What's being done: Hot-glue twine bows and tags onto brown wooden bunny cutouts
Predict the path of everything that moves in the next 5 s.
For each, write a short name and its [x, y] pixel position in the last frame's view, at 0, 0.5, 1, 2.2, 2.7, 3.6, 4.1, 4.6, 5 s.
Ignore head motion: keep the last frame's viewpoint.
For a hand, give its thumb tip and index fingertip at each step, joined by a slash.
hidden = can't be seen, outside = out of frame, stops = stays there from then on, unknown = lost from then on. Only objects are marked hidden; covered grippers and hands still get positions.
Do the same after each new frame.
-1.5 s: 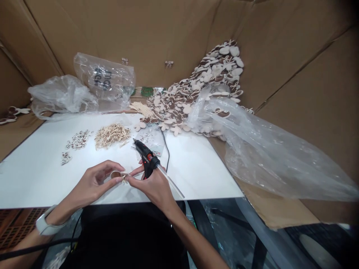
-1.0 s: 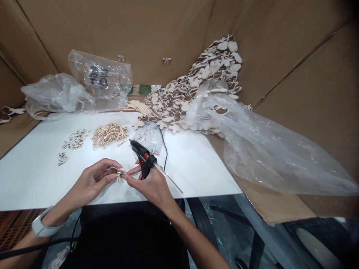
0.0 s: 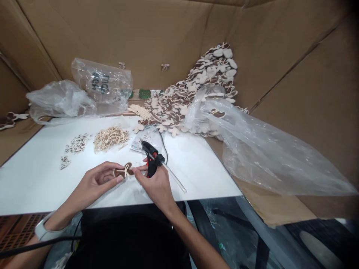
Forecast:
brown bunny cutout with bow and tag: [122, 172] [121, 175] [124, 181] [167, 20] hidden hidden hidden hidden hidden
brown bunny cutout: hidden hidden hidden hidden hidden hidden hidden [92, 151] [119, 173]
left hand: [122, 177]/[121, 169] [124, 183]/[117, 172] [120, 175]/[120, 169] [53, 59]/outside [24, 89]/[9, 67] [4, 135]/outside [18, 127]/[9, 125] [75, 155]/[87, 149] [105, 186]/[116, 182]
right hand: [134, 167]/[136, 169] [134, 166]/[135, 167] [131, 169]/[134, 165] [138, 163]/[144, 162] [138, 163]/[142, 163] [140, 164]/[142, 169] unknown

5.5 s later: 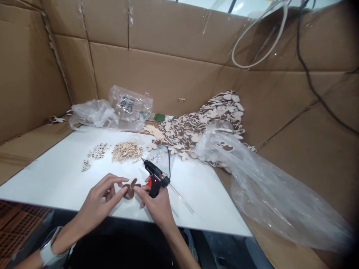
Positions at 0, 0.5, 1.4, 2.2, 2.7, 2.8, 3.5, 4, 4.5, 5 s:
black hot glue gun: [156, 176] [151, 176] [150, 178] [149, 178] [161, 176] [160, 176] [159, 176] [164, 191] [155, 194] [155, 193]
brown bunny cutout: [130, 190] [128, 192] [130, 194] [131, 195] [131, 194] [131, 195] [132, 197] [130, 198] stops
left hand: [125, 187]/[128, 182] [130, 194]/[133, 182] [130, 192]/[125, 193] [131, 194]/[127, 195] [130, 195]/[133, 181] [130, 196]/[133, 183] [130, 199]/[134, 188] [129, 198]/[132, 189] [132, 198]/[132, 192] [134, 200]/[133, 192]
right hand: [135, 184]/[145, 182] [131, 186]/[140, 183] [131, 193]/[138, 184] [131, 194]/[139, 185] [142, 181]/[149, 181] [144, 178]/[149, 180] [146, 178]/[146, 185] [162, 186]/[171, 218] [150, 189]/[159, 219] [149, 189]/[157, 216]

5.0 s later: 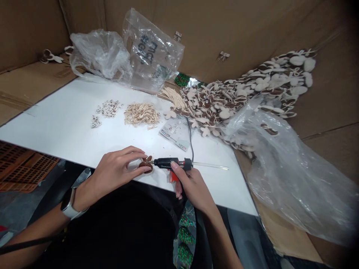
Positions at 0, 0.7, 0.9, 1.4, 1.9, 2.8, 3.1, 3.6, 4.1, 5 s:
black hot glue gun: [174, 164] [173, 164] [173, 165] [174, 164] [192, 160] [192, 162] [191, 162] [200, 158] [195, 164] [184, 163]
cream twine bow: hidden hidden hidden hidden hidden hidden hidden [157, 155] [161, 168] [156, 167]
left hand: [150, 167]/[148, 159] [150, 167]/[148, 158] [150, 167]/[148, 159] [150, 167]/[148, 159] [152, 167]/[149, 160] [149, 128]/[147, 130] [146, 129]/[144, 133] [159, 153]/[152, 162] [161, 168]/[158, 176] [153, 162]/[150, 168]
right hand: [169, 160]/[173, 185] [169, 160]/[176, 191] [170, 159]/[177, 190] [169, 159]/[170, 180] [181, 160]/[180, 172] [185, 159]/[183, 178] [182, 159]/[181, 175] [170, 158]/[176, 162] [163, 162]/[161, 168] [156, 168]/[157, 174]

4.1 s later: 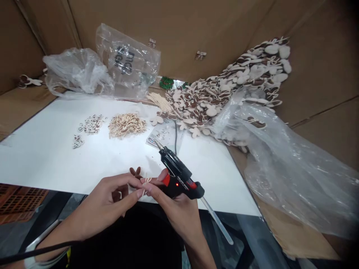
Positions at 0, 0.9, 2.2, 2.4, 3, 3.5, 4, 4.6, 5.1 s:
black hot glue gun: [179, 176] [168, 176] [159, 174] [160, 170] [157, 164] [156, 162] [155, 161] stops
cream twine bow: [145, 185] [140, 185] [133, 184] [132, 182] [135, 174] [135, 172] [135, 173] [136, 174] [138, 174]
left hand: [145, 186]/[146, 192] [135, 180]/[135, 186] [127, 184]/[127, 181] [127, 178]/[129, 181] [130, 174]/[135, 174] [128, 174]/[135, 173] [129, 175]/[136, 173] [128, 176]/[135, 172] [134, 183]/[136, 174]
right hand: [144, 180]/[146, 184] [136, 188]/[141, 193] [134, 185]/[139, 179] [137, 180]/[142, 173] [139, 171]/[141, 171] [138, 169]/[141, 170] [139, 169]/[142, 168] [139, 170]/[143, 169] [143, 168]/[145, 167]

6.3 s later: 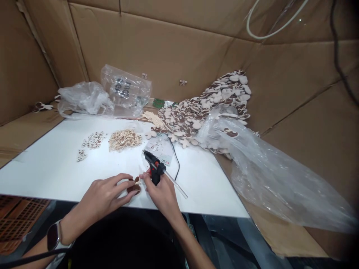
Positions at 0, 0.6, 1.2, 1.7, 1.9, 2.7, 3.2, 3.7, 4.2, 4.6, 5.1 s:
black hot glue gun: [155, 166] [167, 167] [162, 185] [160, 186] [160, 186] [161, 187] [161, 187] [162, 186] stops
right hand: [144, 172]/[143, 174] [158, 165]/[154, 176] [159, 181]/[165, 207] [155, 183]/[168, 208] [155, 182]/[167, 207] [156, 184]/[168, 207] [156, 184]/[171, 207] stops

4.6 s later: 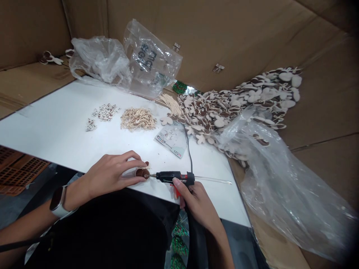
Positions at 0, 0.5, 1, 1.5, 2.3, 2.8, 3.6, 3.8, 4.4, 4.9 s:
black hot glue gun: [176, 179] [176, 179] [181, 178] [182, 177] [185, 175] [186, 175] [196, 168] [191, 167] [194, 171] [188, 169]
brown bunny cutout: [143, 173] [143, 172] [143, 172] [151, 171] stops
small white tag: hidden hidden hidden hidden hidden hidden [155, 164] [157, 167] [157, 173] [156, 176]
left hand: [143, 177]/[146, 168] [144, 178]/[146, 168] [143, 177]/[146, 167] [137, 166]/[141, 153] [118, 105]/[113, 107] [122, 108]/[116, 110] [156, 164]/[149, 166] [158, 169]/[151, 173] [160, 175]/[148, 178] [147, 176]/[156, 175]
right hand: [171, 176]/[180, 201] [172, 176]/[179, 200] [179, 174]/[183, 202] [179, 175]/[180, 195] [183, 174]/[176, 188] [185, 174]/[178, 188] [168, 165]/[174, 167] [162, 167]/[169, 167] [160, 173]/[156, 172] [157, 175]/[167, 174]

